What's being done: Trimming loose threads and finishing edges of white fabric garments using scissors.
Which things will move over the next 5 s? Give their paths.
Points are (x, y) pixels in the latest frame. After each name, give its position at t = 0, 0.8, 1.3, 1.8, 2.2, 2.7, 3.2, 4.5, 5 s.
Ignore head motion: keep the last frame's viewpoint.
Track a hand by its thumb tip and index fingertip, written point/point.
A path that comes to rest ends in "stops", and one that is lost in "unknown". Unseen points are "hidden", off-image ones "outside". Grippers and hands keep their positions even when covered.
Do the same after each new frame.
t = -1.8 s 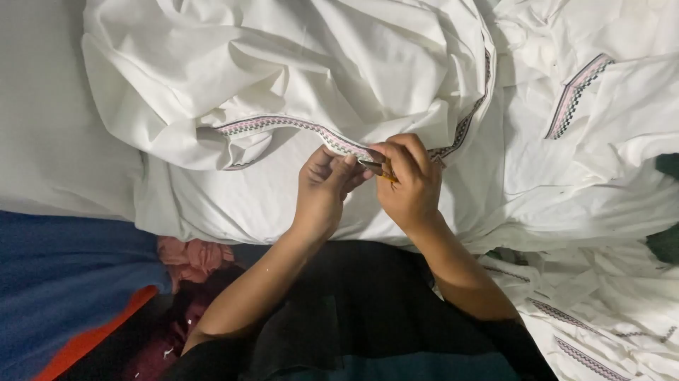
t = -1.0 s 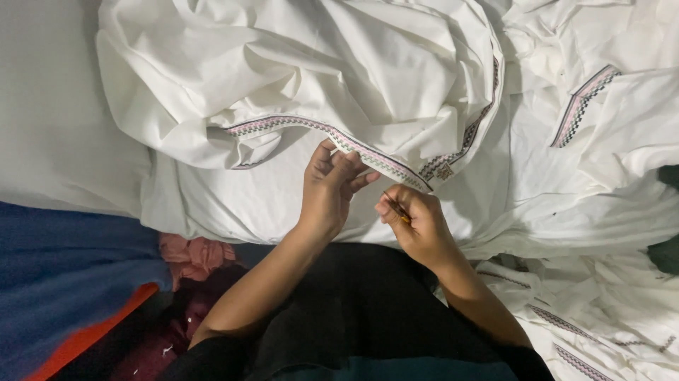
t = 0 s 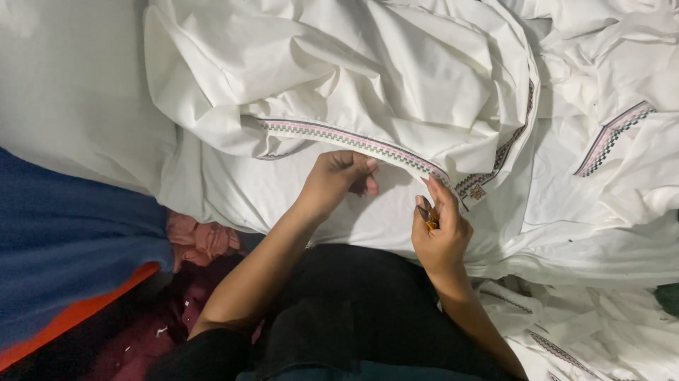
yellow-handled thread snips: (430, 218) (389, 157) (392, 170) (392, 174) (392, 172) (364, 190) (361, 186) (368, 183) (416, 174)
white garment with embroidered trim: (348, 90) (352, 84) (350, 92) (351, 96) (346, 100) (346, 114) (346, 112) (351, 109) (348, 94)
left hand: (377, 159)/(375, 173) (350, 118)/(343, 112) (344, 162)/(340, 169) (366, 158)/(345, 121) (341, 142)/(339, 146) (334, 148)/(333, 151) (332, 149)/(332, 155) (324, 187)/(319, 205) (247, 132)/(245, 125)
right hand: (420, 192)/(429, 173) (370, 142)/(369, 129) (375, 154)/(375, 149) (374, 159)/(373, 153) (373, 159)/(372, 153) (368, 178)/(347, 182) (359, 171)/(346, 177) (367, 174)/(354, 176) (399, 170)/(402, 172)

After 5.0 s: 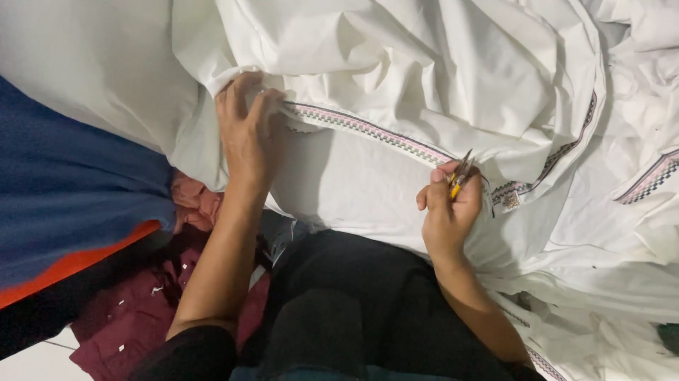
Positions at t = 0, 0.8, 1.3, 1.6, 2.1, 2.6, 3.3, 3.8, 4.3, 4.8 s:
yellow-handled thread snips: (458, 180) (486, 214) (486, 96) (522, 98) (458, 190) (471, 189) (422, 208) (440, 204) (392, 168) (399, 202)
white garment with embroidered trim: (398, 79) (361, 51) (364, 56) (373, 57) (367, 69) (365, 101) (369, 102) (370, 92) (369, 99) (362, 105)
left hand: (280, 105)/(279, 97) (231, 121)/(247, 80) (293, 127)/(301, 122) (235, 110)/(240, 106) (197, 103)/(197, 89) (313, 163)/(298, 153) (310, 152)/(312, 156) (301, 156)/(304, 159) (305, 168)/(300, 173) (363, 179)/(364, 177)
right hand: (440, 173)/(442, 176) (482, 193)/(474, 198) (485, 101)/(492, 91) (529, 106)/(531, 86) (478, 183)/(467, 175) (472, 174)/(462, 174) (389, 200)/(395, 201) (414, 193)/(420, 181) (373, 170)/(374, 178) (373, 196)/(375, 196)

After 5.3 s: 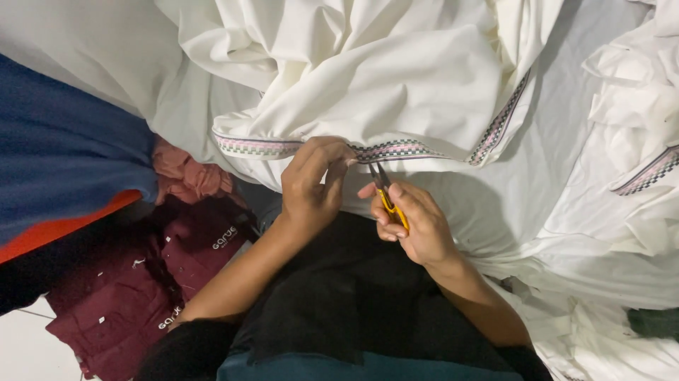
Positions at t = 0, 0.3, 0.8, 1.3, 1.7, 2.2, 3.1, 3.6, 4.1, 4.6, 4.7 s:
yellow-handled thread snips: (388, 200) (379, 192) (376, 188) (386, 181) (383, 178) (389, 160) (394, 165) (384, 176) (372, 174) (359, 182) (355, 179)
white garment with embroidered trim: (371, 76) (372, 74) (374, 67) (374, 65) (376, 62) (376, 67) (375, 71) (374, 67) (372, 71) (370, 81) (370, 80)
left hand: (348, 153)/(352, 157) (350, 159)/(350, 161) (349, 160)/(349, 162) (337, 208)/(330, 207) (306, 140)/(306, 127) (298, 132)/(301, 134) (329, 147)/(323, 131) (326, 133)/(325, 135) (323, 131)/(324, 131) (314, 142)/(317, 146) (316, 142)/(317, 145)
right hand: (394, 188)/(364, 191) (385, 179)/(361, 187) (381, 173)/(371, 197) (393, 174)/(367, 176) (389, 177)/(364, 171) (397, 153)/(369, 151) (402, 158)/(376, 155) (391, 167)/(365, 165) (377, 167)/(353, 165) (365, 171)/(342, 177) (361, 169)/(338, 177)

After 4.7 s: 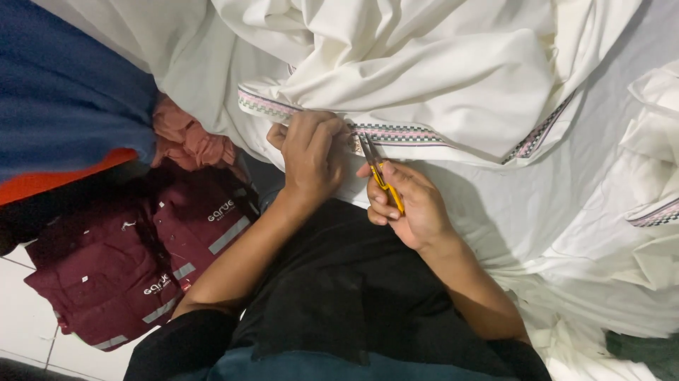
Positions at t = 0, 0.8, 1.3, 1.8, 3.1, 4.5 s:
yellow-handled thread snips: (379, 175) (376, 169) (363, 166) (367, 165) (372, 174) (595, 204)
white garment with embroidered trim: (412, 70) (412, 71) (412, 69) (413, 68) (415, 69) (449, 22)
left hand: (344, 129)/(345, 133) (337, 131)/(341, 135) (335, 133)/(336, 138) (333, 134)/(336, 143) (336, 153)/(335, 154) (333, 160)/(309, 118)
right hand: (388, 166)/(360, 169) (384, 160)/(362, 170) (371, 158)/(353, 169) (371, 157)/(353, 168) (378, 166)/(355, 175) (590, 171)/(594, 186)

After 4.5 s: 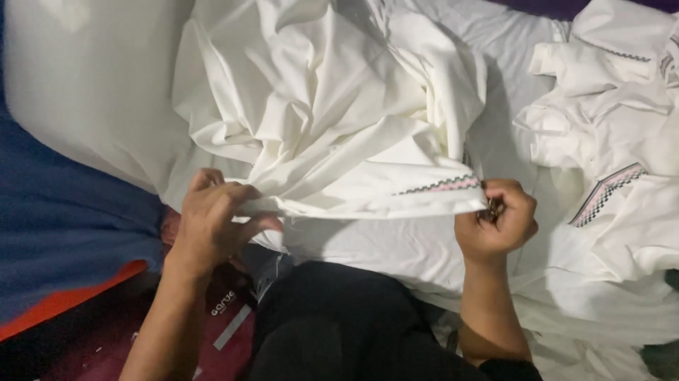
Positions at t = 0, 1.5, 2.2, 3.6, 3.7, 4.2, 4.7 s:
yellow-handled thread snips: (491, 210) (538, 52) (411, 166) (351, 116) (361, 118) (369, 153) (408, 142)
white garment with embroidered trim: (334, 116) (297, 11) (304, 109) (323, 124) (326, 122) (332, 127) (335, 126)
left hand: (283, 221)/(256, 193) outside (120, 194)/(104, 148) (197, 200)/(198, 150) (181, 167)/(162, 141) (270, 145)/(273, 118) (264, 137)/(261, 122)
right hand: (476, 186)/(486, 197) (507, 42)/(520, 42) (387, 158)/(398, 139) (347, 120)/(352, 108) (355, 124)/(358, 117) (344, 167)/(355, 144) (386, 158)/(388, 139)

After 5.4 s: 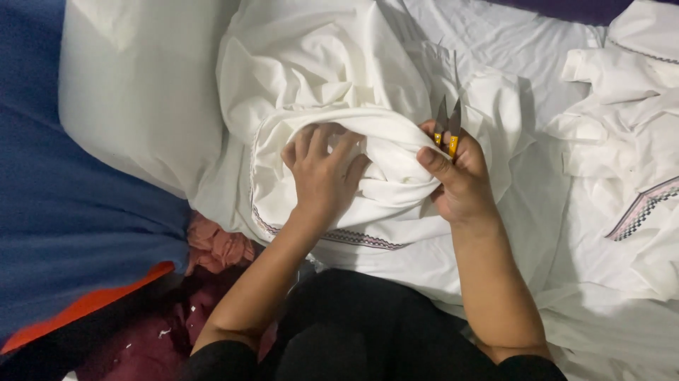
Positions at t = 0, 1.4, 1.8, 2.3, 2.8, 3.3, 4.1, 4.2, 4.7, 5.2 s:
yellow-handled thread snips: (447, 134) (467, 158) (458, 136) (478, 125) (449, 140) (429, 184) (443, 150) (453, 149) (462, 155) (487, 155)
left hand: (362, 151)/(358, 138) (325, 97)/(339, 107) (333, 105)/(343, 115) (309, 93)/(307, 103) (359, 162)/(361, 153) (361, 181)/(366, 183) (373, 159)/(369, 137) (380, 160)/(380, 136) (330, 92)/(331, 103) (304, 98)/(308, 107)
right hand: (420, 149)/(420, 129) (427, 151)/(452, 144) (440, 130)/(442, 136) (441, 140)/(447, 123) (410, 154)/(428, 131) (405, 190)/(408, 184) (407, 153)/(415, 149) (415, 149)/(424, 149) (440, 135)/(453, 130) (442, 137)/(448, 135)

